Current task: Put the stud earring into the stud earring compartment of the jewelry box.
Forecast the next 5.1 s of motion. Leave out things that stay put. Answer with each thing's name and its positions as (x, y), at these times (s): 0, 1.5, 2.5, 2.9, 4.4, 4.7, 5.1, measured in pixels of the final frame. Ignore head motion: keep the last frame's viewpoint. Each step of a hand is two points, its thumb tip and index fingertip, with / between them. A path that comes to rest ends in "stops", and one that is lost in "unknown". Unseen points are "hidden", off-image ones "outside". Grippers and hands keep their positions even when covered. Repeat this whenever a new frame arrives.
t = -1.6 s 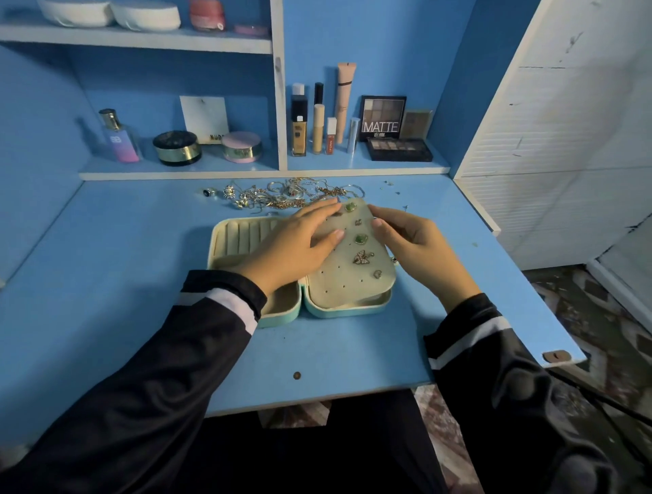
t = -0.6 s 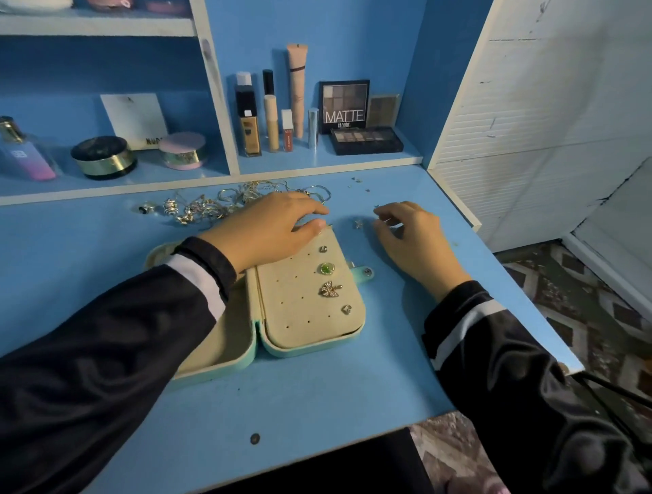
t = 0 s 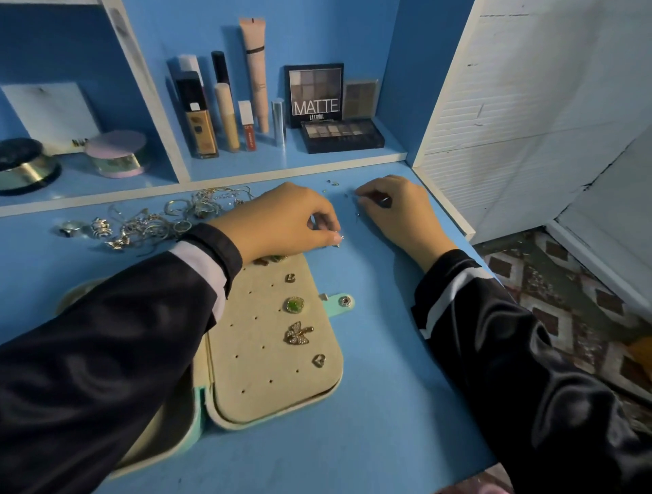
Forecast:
silver flower-shaped stud earring: (337, 241) (270, 242) (257, 279) (256, 283) (255, 281) stops
left hand: (342, 237)/(337, 233) (267, 244)/(274, 237) (251, 274)/(256, 268) (244, 276)/(255, 273) (251, 271)/(259, 265) (255, 270)/(264, 262) (257, 269)/(265, 258)
right hand: (363, 198)/(359, 193) (324, 220)/(319, 225) (311, 253)/(305, 252) (309, 247)/(305, 244) (307, 244)/(303, 240) stops

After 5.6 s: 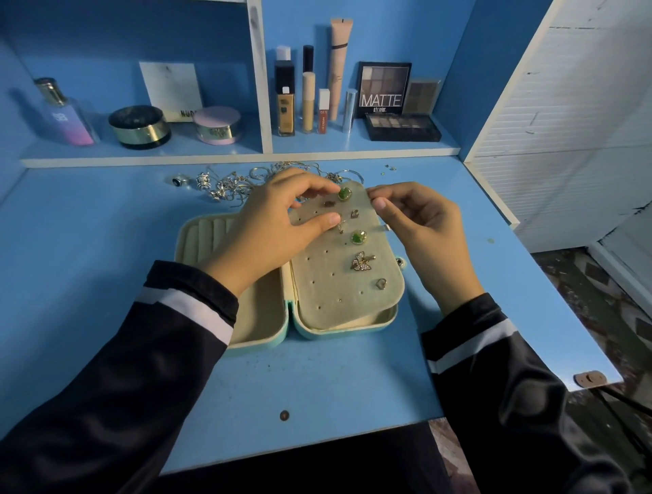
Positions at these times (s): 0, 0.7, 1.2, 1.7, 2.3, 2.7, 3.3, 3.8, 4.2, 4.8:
beige perforated earring panel of the jewelry box: (344, 260) (330, 244) (304, 242) (301, 246) stops
silver flower-shaped stud earring: (339, 226) (319, 209) hidden hidden hidden hidden hidden hidden hidden hidden
left hand: (335, 216)/(339, 188) (317, 206)/(321, 150) (288, 202)/(283, 148) (287, 201)/(273, 150) (280, 202)/(269, 150) (284, 202)/(269, 150) (281, 200)/(270, 147) (281, 202)/(270, 150) (284, 203)/(269, 150) (287, 201)/(269, 148)
right hand: (378, 202)/(374, 200) (347, 170)/(340, 169) (322, 182)/(316, 175) (316, 197)/(312, 186) (311, 202)/(304, 191) (309, 203)/(303, 194) (296, 217)/(299, 201) stops

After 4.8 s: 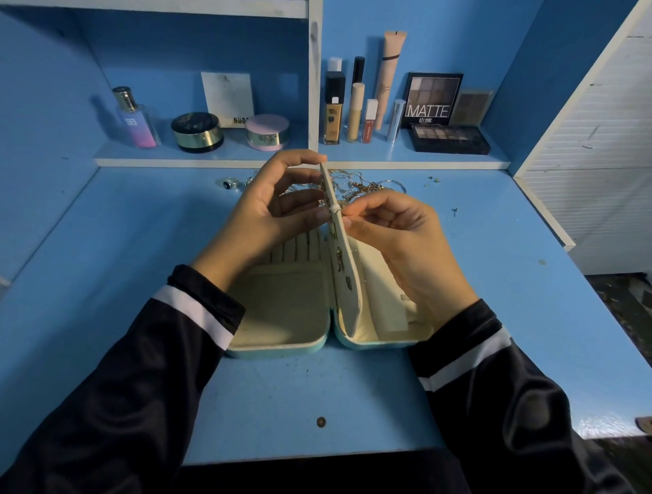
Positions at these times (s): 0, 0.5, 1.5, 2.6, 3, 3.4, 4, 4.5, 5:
beige perforated earring panel of the jewelry box: (343, 253) (344, 253) (345, 253) (356, 253) (378, 259) (391, 272) (385, 284) stops
left hand: (336, 211)/(323, 159) (329, 213)/(321, 160) (333, 212)/(323, 158) (343, 212)/(342, 158) (371, 219)/(373, 170) (379, 238)/(380, 204) (383, 250)/(384, 217) (388, 204)/(401, 204) (401, 220)/(410, 216)
right hand: (341, 225)/(345, 212) (343, 223)/(344, 209) (340, 224)/(340, 212) (372, 203)/(366, 179) (398, 209)/(387, 186) (426, 238)/(413, 217) (420, 259)/(408, 241) (458, 222)/(451, 214) (461, 212)/(462, 204)

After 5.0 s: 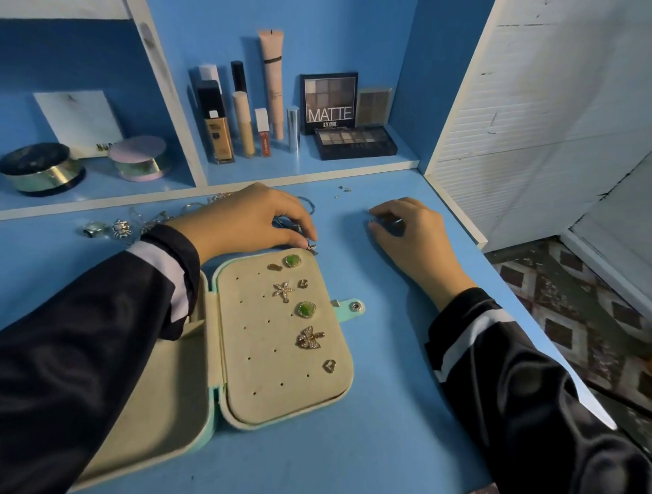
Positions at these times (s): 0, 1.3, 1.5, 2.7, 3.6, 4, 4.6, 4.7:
silver flower-shaped stud earring: (312, 247) (299, 204) (300, 201) (274, 234) (279, 315) stops
left hand: (308, 244)/(317, 238) (296, 201)/(302, 197) (295, 199)/(300, 194) (272, 230)/(277, 224) (273, 306)/(281, 300) (273, 307)/(282, 304) (276, 308)/(287, 306) (277, 306)/(288, 301)
right hand: (374, 223)/(373, 214) (345, 185)/(342, 183) (345, 185)/(341, 183) (339, 212)/(340, 218) (324, 265)/(320, 267) (321, 256)/(323, 258) stops

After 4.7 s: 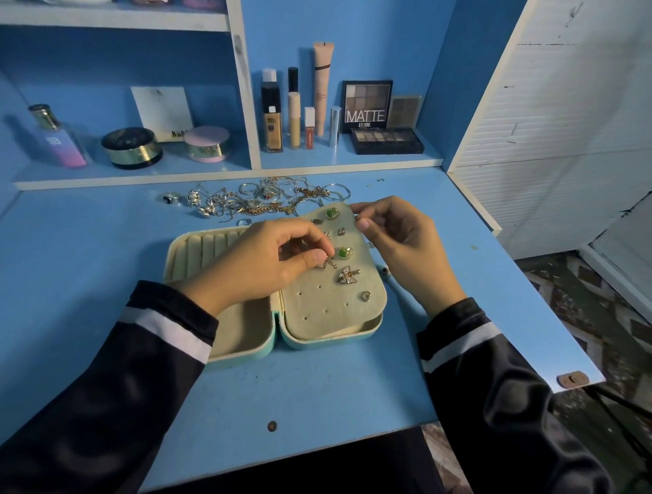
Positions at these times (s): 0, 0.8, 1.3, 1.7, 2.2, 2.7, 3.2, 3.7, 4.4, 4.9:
beige perforated earring panel of the jewelry box: (331, 274) (331, 273) (331, 272) (321, 262) (308, 259) (285, 258) (277, 259) stops
silver flower-shaped stud earring: (330, 263) (334, 261) (335, 259) (323, 248) (304, 243) hidden hidden hidden hidden hidden
left hand: (325, 257)/(336, 252) (330, 258)/(338, 247) (332, 254)/(332, 236) (321, 243)/(326, 186) (302, 242)/(307, 182) (283, 241)/(275, 175) (276, 239)/(260, 175) stops
right hand: (359, 222)/(361, 225) (359, 223)/(362, 223) (360, 222)/(361, 223) (355, 204)/(352, 205) (335, 190)/(331, 192) (310, 230)/(311, 220) (282, 248)/(284, 235) (285, 247)/(285, 239) stops

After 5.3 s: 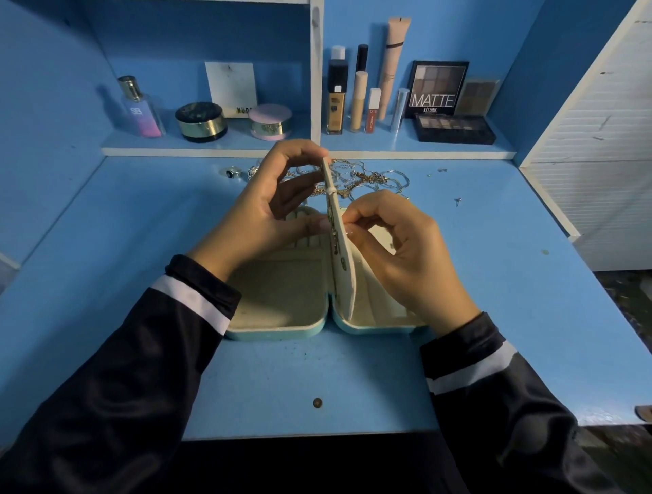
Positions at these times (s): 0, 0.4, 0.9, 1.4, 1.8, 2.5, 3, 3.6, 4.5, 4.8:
beige perforated earring panel of the jewelry box: (339, 240) (340, 240) (342, 240) (352, 235) (369, 245) (381, 271) stops
left hand: (334, 223)/(327, 155) (332, 221)/(328, 155) (341, 220)/(332, 154) (347, 220)/(348, 145) (366, 222)/(360, 173) (379, 257)/(377, 220) (379, 253)/(383, 217) (400, 184)/(406, 185) (407, 193)/(410, 194) (407, 191)/(408, 194)
right hand: (348, 226)/(345, 224) (348, 226)/(345, 221) (352, 223)/(349, 213) (371, 209)/(358, 178) (404, 219)/(386, 192) (420, 276)/(410, 252) (425, 265)/(415, 248) (475, 194)/(471, 192) (446, 170)/(440, 166) (436, 174)/(431, 169)

